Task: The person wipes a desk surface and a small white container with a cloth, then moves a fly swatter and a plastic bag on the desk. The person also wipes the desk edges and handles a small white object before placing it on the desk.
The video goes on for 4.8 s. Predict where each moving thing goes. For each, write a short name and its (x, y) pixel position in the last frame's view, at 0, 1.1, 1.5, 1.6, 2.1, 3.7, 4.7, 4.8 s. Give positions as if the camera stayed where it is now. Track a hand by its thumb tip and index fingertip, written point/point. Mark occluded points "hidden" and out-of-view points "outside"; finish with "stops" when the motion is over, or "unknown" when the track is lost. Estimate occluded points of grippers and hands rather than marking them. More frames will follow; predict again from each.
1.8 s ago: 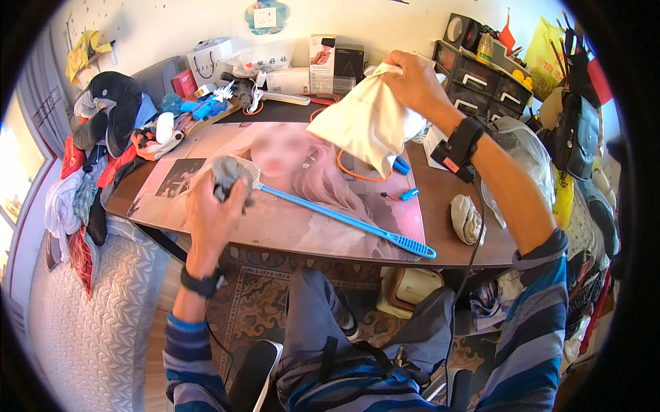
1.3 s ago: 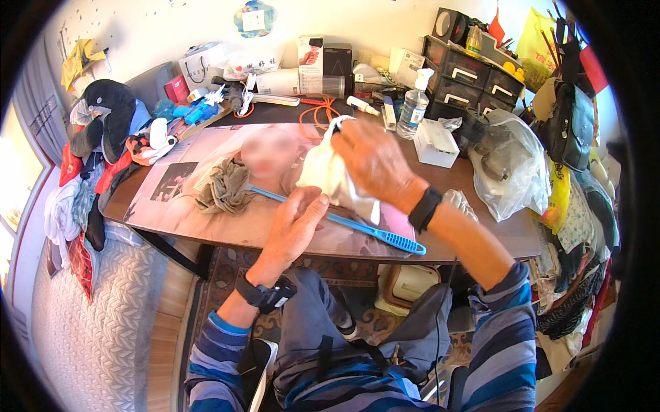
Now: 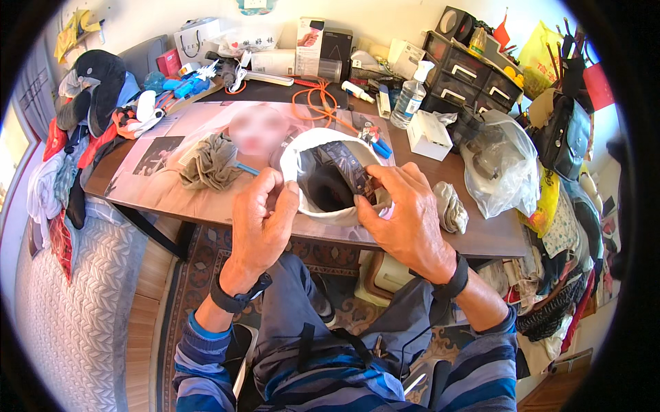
cream fabric pouch: (322, 173) (318, 175) (326, 167) (328, 167) (326, 171) (316, 192) (291, 198) (290, 198)
black patterned headphones: (338, 172) (344, 175) (348, 168) (348, 167) (342, 168) (315, 218) (313, 191) (313, 189)
left hand: (292, 184)/(285, 200) (296, 210)/(285, 209) (316, 204)/(328, 176) (319, 199)/(329, 172) (309, 195)/(318, 175) (281, 224)/(303, 195) (278, 251)/(281, 244) (277, 252)/(280, 244)
right hand: (366, 199)/(372, 171) (366, 201)/(371, 181) (366, 199)/(370, 183) (366, 200)/(370, 184) (360, 201)/(363, 182) (328, 254)/(340, 219) (335, 210)/(344, 178) (335, 208)/(344, 175)

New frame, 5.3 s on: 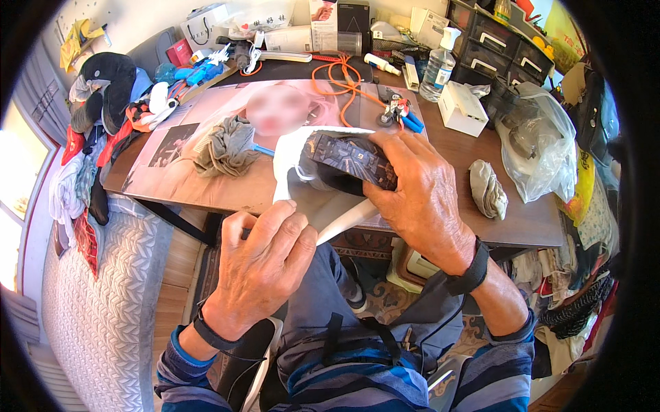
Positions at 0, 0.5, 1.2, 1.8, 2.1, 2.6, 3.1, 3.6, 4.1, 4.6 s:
cream fabric pouch: (311, 183) (299, 199) (345, 112) (401, 51) (391, 59) (388, 63) (394, 63) stops
black patterned headphones: (349, 162) (338, 168) (396, 79) (425, 20) (403, 29) hidden hidden hidden hidden (418, 49)
left hand: (299, 243)/(304, 234) (281, 255)/(287, 251) (276, 201)/(274, 180) (286, 192)/(276, 190) (286, 197)/(276, 194) (284, 194)/(274, 194) (282, 178)/(274, 180) (280, 175)/(269, 176) (261, 203)/(253, 200) (260, 230)/(254, 222)
right hand: (370, 182)/(376, 142) (361, 190)/(362, 151) (395, 111)/(399, 112) (424, 39)/(429, 49) (404, 41)/(415, 49) (400, 43)/(403, 40) (491, 133)/(495, 121) (506, 221)/(522, 191) (480, 227)/(486, 183) (477, 252)/(482, 208)

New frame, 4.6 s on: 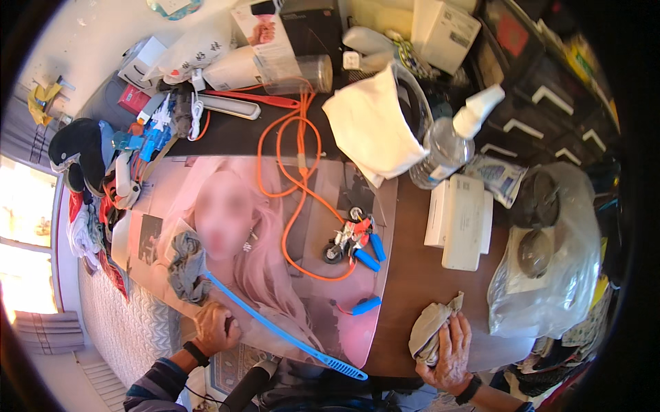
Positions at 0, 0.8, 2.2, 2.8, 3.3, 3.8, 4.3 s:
toy motorcycle with blue pieces: (353, 240) (353, 240) (353, 240) (366, 246) (380, 260) (413, 237) (411, 233)
left hand: (233, 321)/(227, 317) (248, 326)/(240, 320) (249, 315)/(242, 311) (252, 327)/(243, 321) (249, 327)/(242, 320) stops
right hand: (420, 360)/(442, 325) (419, 358)/(441, 328) (383, 326)/(393, 302) (381, 272)/(395, 257) (382, 287)/(403, 280) (406, 264)/(423, 261) (367, 320)/(367, 309)

